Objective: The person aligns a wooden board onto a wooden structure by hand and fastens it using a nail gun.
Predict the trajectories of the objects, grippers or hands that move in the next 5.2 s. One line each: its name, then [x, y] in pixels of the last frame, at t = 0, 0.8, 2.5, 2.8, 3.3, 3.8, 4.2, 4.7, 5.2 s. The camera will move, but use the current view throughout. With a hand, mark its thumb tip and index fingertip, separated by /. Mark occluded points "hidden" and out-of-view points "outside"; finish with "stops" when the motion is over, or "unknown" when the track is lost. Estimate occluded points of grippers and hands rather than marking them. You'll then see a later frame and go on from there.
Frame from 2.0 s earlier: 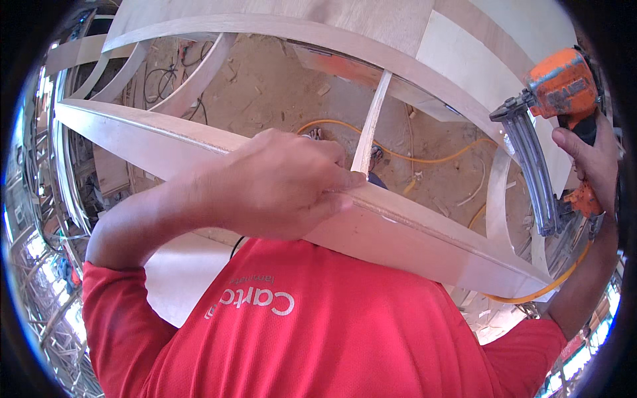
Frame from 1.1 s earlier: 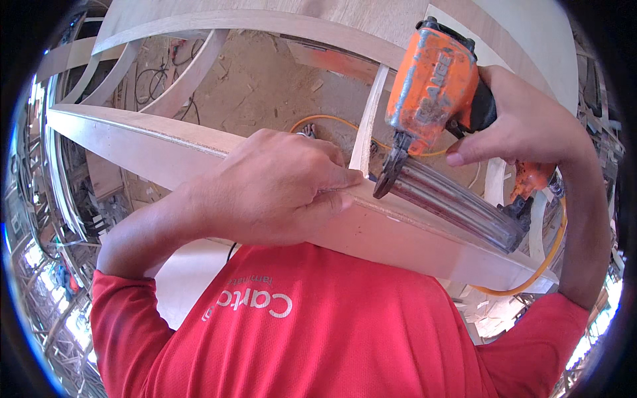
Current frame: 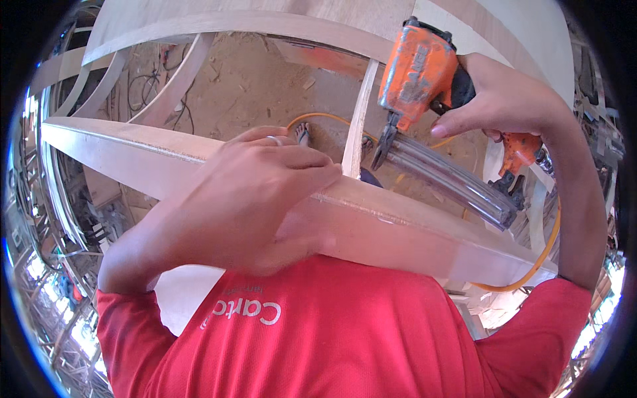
orange pneumatic nail gun: [424, 96] [407, 107] [415, 102] [415, 102] [434, 66] [405, 71] stops
left hand: [312, 234]/[323, 179] [265, 227]/[296, 175] [267, 224]/[297, 171] [268, 221]/[296, 169] [225, 200]/[229, 165] [224, 187]/[240, 160] [219, 192]/[235, 164] [220, 187]/[236, 166] [228, 204]/[251, 176]
right hand: [441, 132]/[450, 106] [428, 146]/[438, 122] [438, 145]/[434, 108] [439, 146]/[433, 107] [439, 107]/[446, 81] [418, 125]/[424, 82] [423, 133]/[435, 93] [419, 132]/[438, 99] [417, 131]/[432, 96]

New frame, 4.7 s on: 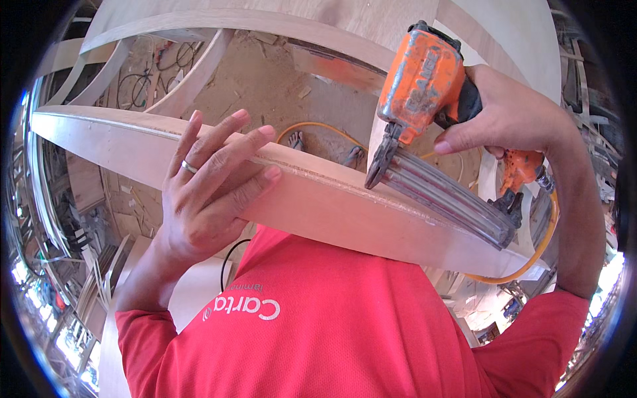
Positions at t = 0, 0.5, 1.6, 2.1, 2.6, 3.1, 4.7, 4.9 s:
orange pneumatic nail gun: [428, 99] [430, 99] [470, 88] [575, 238] [545, 301] [581, 269] [463, 114] [446, 103]
left hand: [247, 193]/[270, 171] [255, 209]/[287, 182] [265, 202]/[297, 180] [273, 220]/[295, 178] [268, 220]/[272, 172] [237, 223]/[221, 165] [240, 245]/[235, 214] [240, 240]/[232, 206]
right hand: [439, 149]/[450, 120] [440, 149]/[446, 118] [473, 126]/[475, 90] [559, 264]/[573, 244] [532, 309]/[532, 300] [570, 286]/[569, 276] [479, 150]/[470, 101] [464, 141]/[472, 82]

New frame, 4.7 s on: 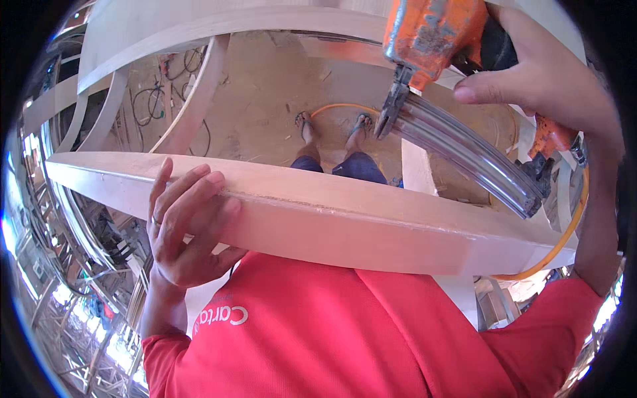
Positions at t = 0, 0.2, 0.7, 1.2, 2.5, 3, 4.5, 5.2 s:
orange pneumatic nail gun: [441, 50] [427, 45] [383, 50] [355, 46] [345, 34] [340, 36] [330, 27] [355, 26]
left hand: [245, 232]/[230, 204] [243, 228]/[224, 197] [247, 238]/[225, 197] [243, 236]/[222, 190] [248, 240]/[219, 194] [249, 240]/[218, 188] [220, 235]/[189, 185] [228, 238]/[196, 184]
right hand: [463, 85]/[452, 36] [455, 83]/[453, 17] [419, 104]/[417, 45] [390, 110]/[378, 35] [380, 99]/[384, 30] [380, 98]/[366, 24] [367, 90]/[372, 18] [386, 76]/[385, 21]

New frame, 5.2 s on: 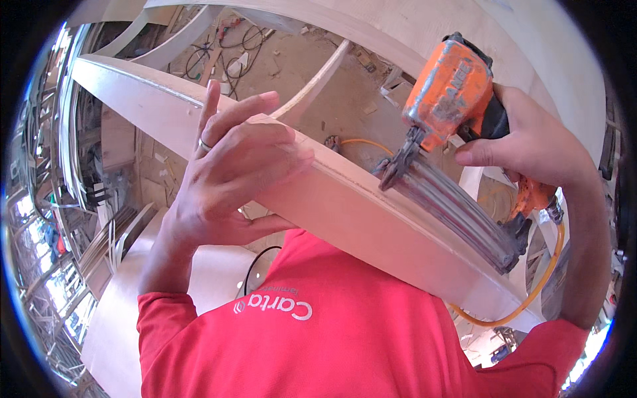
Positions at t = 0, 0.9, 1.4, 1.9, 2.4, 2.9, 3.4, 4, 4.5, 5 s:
orange pneumatic nail gun: [453, 112] [444, 100] [443, 88] [438, 90] [439, 87] [429, 77] [425, 78] [570, 164] [556, 364] [511, 373]
left hand: [290, 218]/[303, 162] [260, 202]/[242, 109] [274, 210]/[254, 117] [276, 212]/[257, 117] [276, 211]/[256, 117] [286, 219]/[265, 128] [288, 218]/[269, 127] [301, 218]/[282, 129] [294, 226]/[284, 141] [411, 316]/[429, 279]
right hand: [462, 155]/[467, 114] [458, 147]/[461, 105] [453, 138]/[456, 101] [450, 138]/[455, 105] [450, 134]/[455, 99] [444, 129]/[447, 92] [434, 124]/[439, 90] [575, 196]/[581, 151] [550, 357]/[556, 357] [507, 375]/[508, 375]

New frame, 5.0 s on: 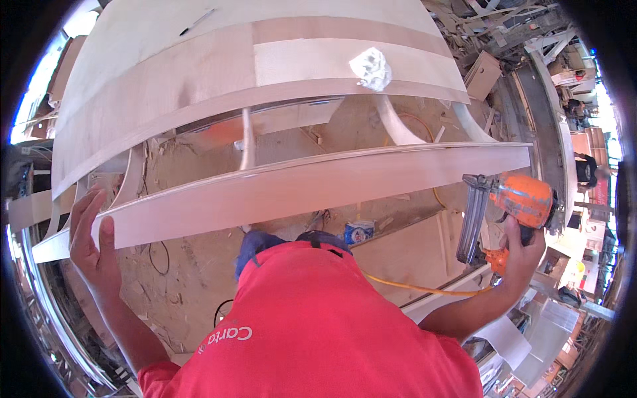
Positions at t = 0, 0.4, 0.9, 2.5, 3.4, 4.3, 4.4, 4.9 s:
orange pneumatic nail gun: [516, 209] [534, 208] [559, 192] hidden [436, 95] [436, 93] [432, 96] [429, 100]
left hand: [103, 217]/[98, 194] [236, 153]/[238, 130] [421, 130]/[391, 116] [442, 154]/[411, 152] stops
right hand: [512, 217]/[518, 216] [529, 214]/[531, 211] [551, 194]/[552, 191] unknown

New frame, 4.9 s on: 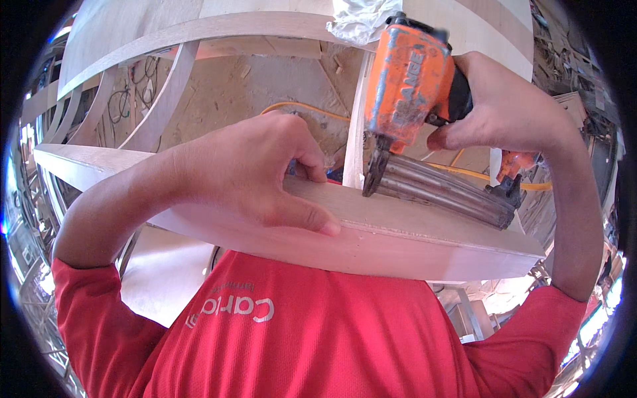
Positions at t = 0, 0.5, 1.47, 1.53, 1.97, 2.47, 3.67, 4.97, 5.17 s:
orange pneumatic nail gun: [414, 106] [417, 108] [486, 46] [515, 57] [597, 157] hidden [501, 57] [525, 278] [470, 268]
left hand: [322, 234]/[305, 186] [323, 234]/[306, 181] [213, 190]/[206, 150] [208, 187]/[202, 148] [198, 174]/[194, 136] [215, 176]/[213, 135] [218, 204]/[211, 180] [210, 288]/[177, 264] [324, 265]/[360, 224]
right hand: [438, 154]/[433, 94] [444, 155]/[432, 90] [504, 97]/[506, 45] [528, 110]/[530, 63] [585, 176]/[602, 158] unknown

